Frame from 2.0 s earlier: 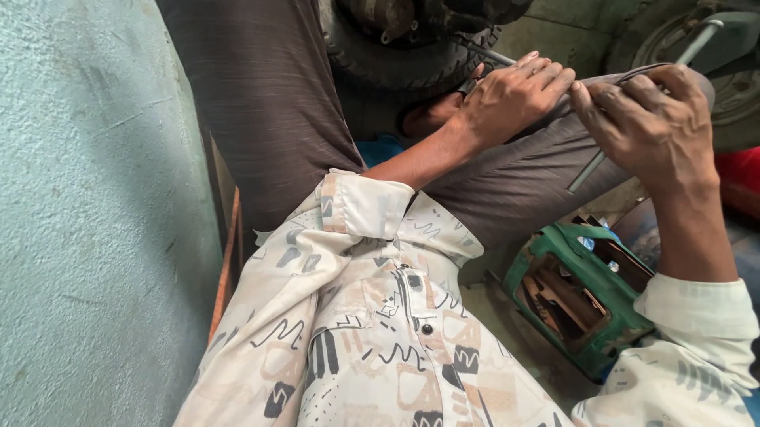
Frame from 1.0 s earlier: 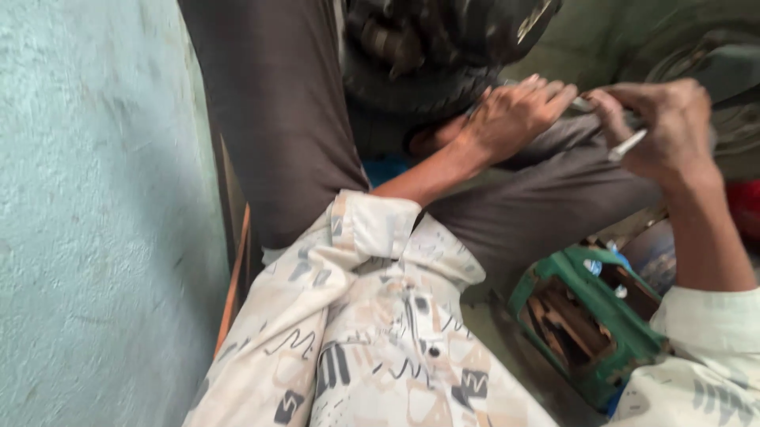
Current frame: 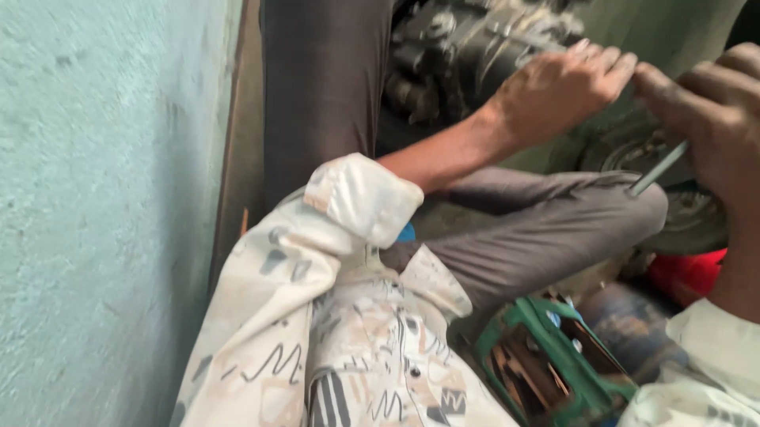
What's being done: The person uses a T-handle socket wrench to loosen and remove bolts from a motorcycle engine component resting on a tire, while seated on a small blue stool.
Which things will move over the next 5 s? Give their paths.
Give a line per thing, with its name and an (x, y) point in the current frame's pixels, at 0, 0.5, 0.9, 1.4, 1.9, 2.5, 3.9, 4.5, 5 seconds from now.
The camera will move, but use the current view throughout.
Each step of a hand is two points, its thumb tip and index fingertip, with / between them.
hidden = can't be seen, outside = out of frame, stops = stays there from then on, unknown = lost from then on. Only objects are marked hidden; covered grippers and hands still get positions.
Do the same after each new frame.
T-handle socket wrench: (629, 78) (612, 80) (609, 77) (615, 48) (635, 42) (655, 45) (648, 31) (650, 31) (638, 22)
left hand: (600, 84)/(614, 63) (592, 78)/(592, 70) (591, 74)/(589, 69) (583, 52)/(600, 23) (574, 45)/(581, 40) (612, 43)/(629, 27) (623, 32)/(621, 29) (624, 33)/(625, 30) (604, 34)/(615, 25)
right hand: (648, 105)/(637, 73) (630, 105)/(619, 75) (632, 102)/(614, 74) (640, 60)/(633, 50) (652, 54)/(637, 53) (672, 72)/(663, 44) (665, 58)/(655, 33) (660, 74)/(653, 35) (644, 41)/(645, 15)

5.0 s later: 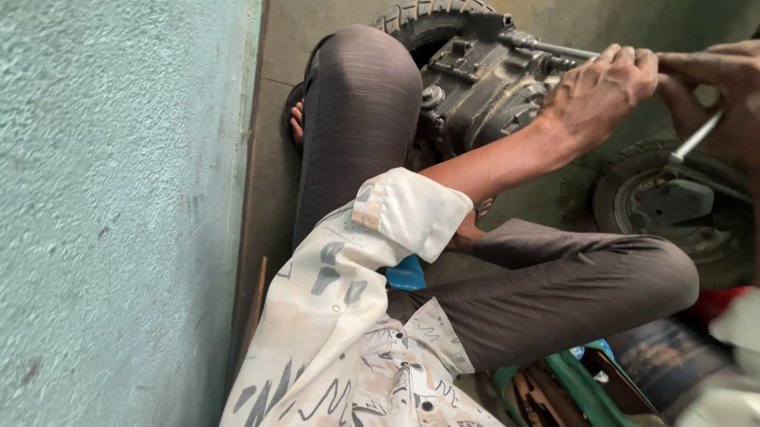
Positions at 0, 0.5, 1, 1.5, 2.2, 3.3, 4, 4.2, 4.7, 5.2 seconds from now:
T-handle socket wrench: (653, 65) (654, 71) (653, 76) (628, 108) (612, 103) (611, 177) (578, 153) (581, 148) (569, 188) (569, 186)
left hand: (619, 72)/(630, 65) (602, 86)/(634, 44) (613, 95)/(636, 54) (591, 106)/(596, 98) (580, 94)/(582, 83) (583, 174)/(579, 164) (541, 146)/(550, 141) (542, 139)/(550, 139) (546, 184)/(538, 184) (546, 178)/(541, 177)
right hand: (659, 87)/(660, 63) (701, 65)/(685, 72) (700, 59)/(689, 73) (636, 132)/(643, 117) (634, 128)/(631, 106) (612, 198)/(618, 183) (586, 167)/(585, 149) (603, 142)/(593, 143) (580, 211)/(581, 194) (587, 200)/(576, 178)

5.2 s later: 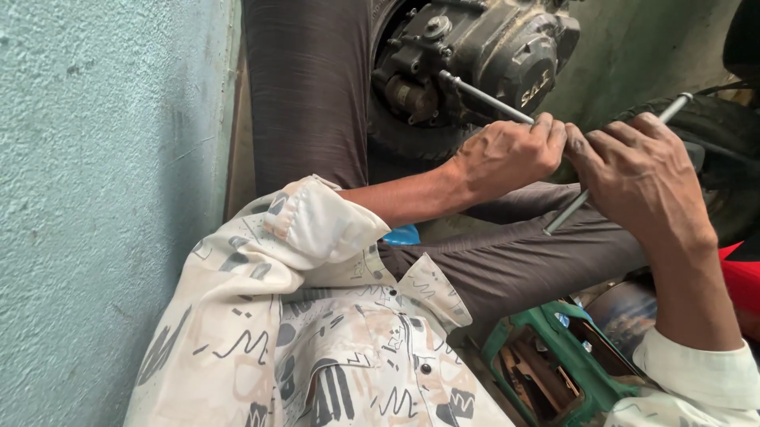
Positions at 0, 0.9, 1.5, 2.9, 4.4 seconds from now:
T-handle socket wrench: (563, 138) (566, 127) (567, 130) (556, 123) (587, 128)
left hand: (541, 131)/(535, 130) (545, 123)/(539, 124) (547, 122)/(541, 119) (520, 126)/(533, 104) (581, 169)/(552, 211)
right hand: (581, 150)/(570, 128) (599, 146)/(577, 114) (596, 142)/(580, 115) (574, 129)/(568, 117) (621, 163)/(654, 90)

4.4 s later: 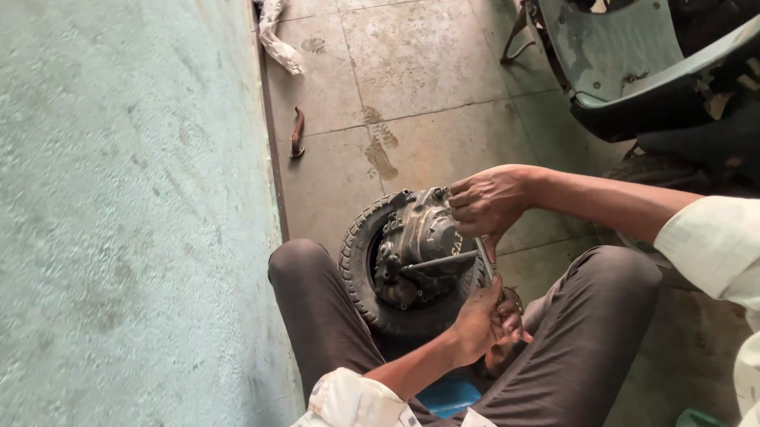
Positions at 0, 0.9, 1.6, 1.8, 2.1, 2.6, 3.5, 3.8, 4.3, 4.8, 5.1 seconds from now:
T-handle socket wrench: (463, 256) (455, 253) (452, 253) (452, 254) (452, 246) (455, 247) (474, 282) (468, 281) (469, 278) stops
left hand: (492, 274)/(499, 311) (470, 261)/(490, 295) (465, 254)/(477, 295) (466, 252)/(476, 294) (470, 247)/(479, 286) (454, 269)/(433, 245) (477, 292)/(471, 268) (482, 293)/(468, 269) stops
right hand: (493, 262)/(470, 220) (468, 245)/(463, 220) (450, 229)/(462, 218) (458, 229)/(464, 218) (459, 227)/(455, 216) (456, 248)/(445, 224) (478, 298)/(465, 287) (473, 289)/(455, 284) (477, 280)/(458, 282) (482, 274)/(468, 278) (480, 281)/(469, 277)

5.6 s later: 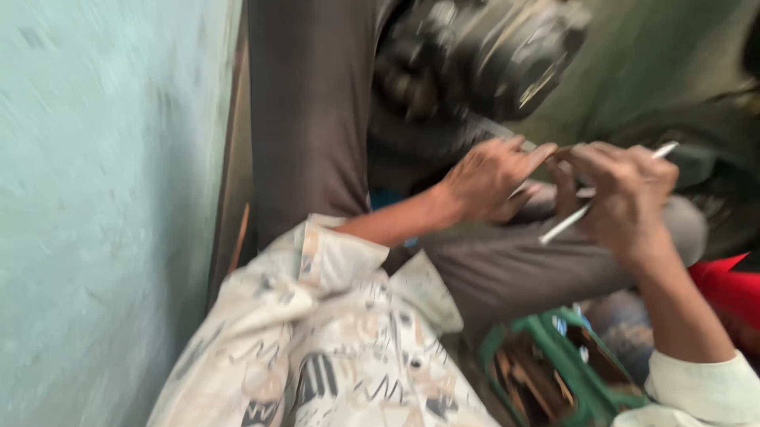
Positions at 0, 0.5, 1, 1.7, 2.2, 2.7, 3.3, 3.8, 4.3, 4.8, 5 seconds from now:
T-handle socket wrench: (549, 158) (561, 148) (567, 173) (560, 170) (550, 164) (585, 137) (585, 132) (592, 142) (591, 141) (544, 132) (547, 139)
left hand: (533, 190)/(546, 141) (595, 231)/(623, 202) (578, 214)/(615, 206) (565, 191)/(558, 164) (540, 196)/(558, 167) (572, 143)/(565, 121) (568, 130)/(548, 111) (573, 119)/(558, 108) (569, 110)/(555, 101) (514, 151)/(530, 90) (510, 143)/(541, 123)
right hand: (560, 163)/(570, 158) (547, 148)/(562, 154) (564, 183)/(583, 167) (566, 168)/(597, 173) (565, 166)/(586, 167) (580, 133)/(588, 151) (580, 133)/(584, 143) (588, 142)/(587, 148) (584, 142)/(587, 154) (565, 139)/(564, 145) (570, 142)/(568, 141)

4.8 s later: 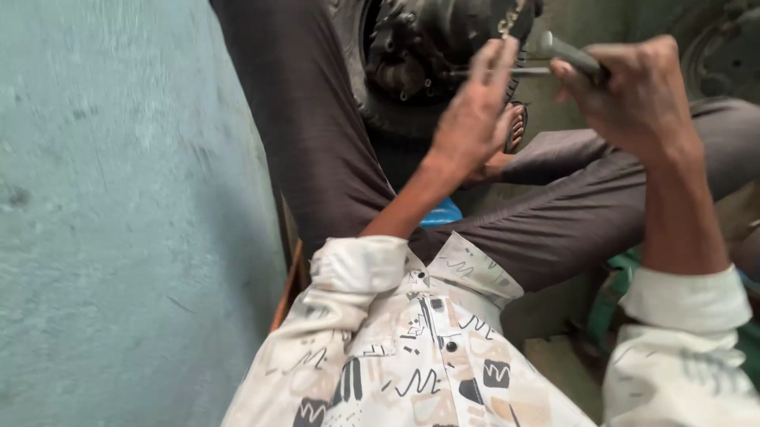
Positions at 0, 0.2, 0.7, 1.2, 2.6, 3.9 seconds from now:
T-handle socket wrench: (540, 71) (550, 78) (548, 103) (545, 106) (562, 68) outside
left hand: (516, 103)/(509, 32) (515, 97)/(541, 63) (515, 110)/(530, 85) (515, 112)/(533, 88) (532, 90)/(558, 51) outside
right hand: (564, 70)/(567, 78) (572, 72)/(571, 72) (598, 136)/(552, 110) (589, 123)/(541, 106) (580, 99)/(578, 59) outside

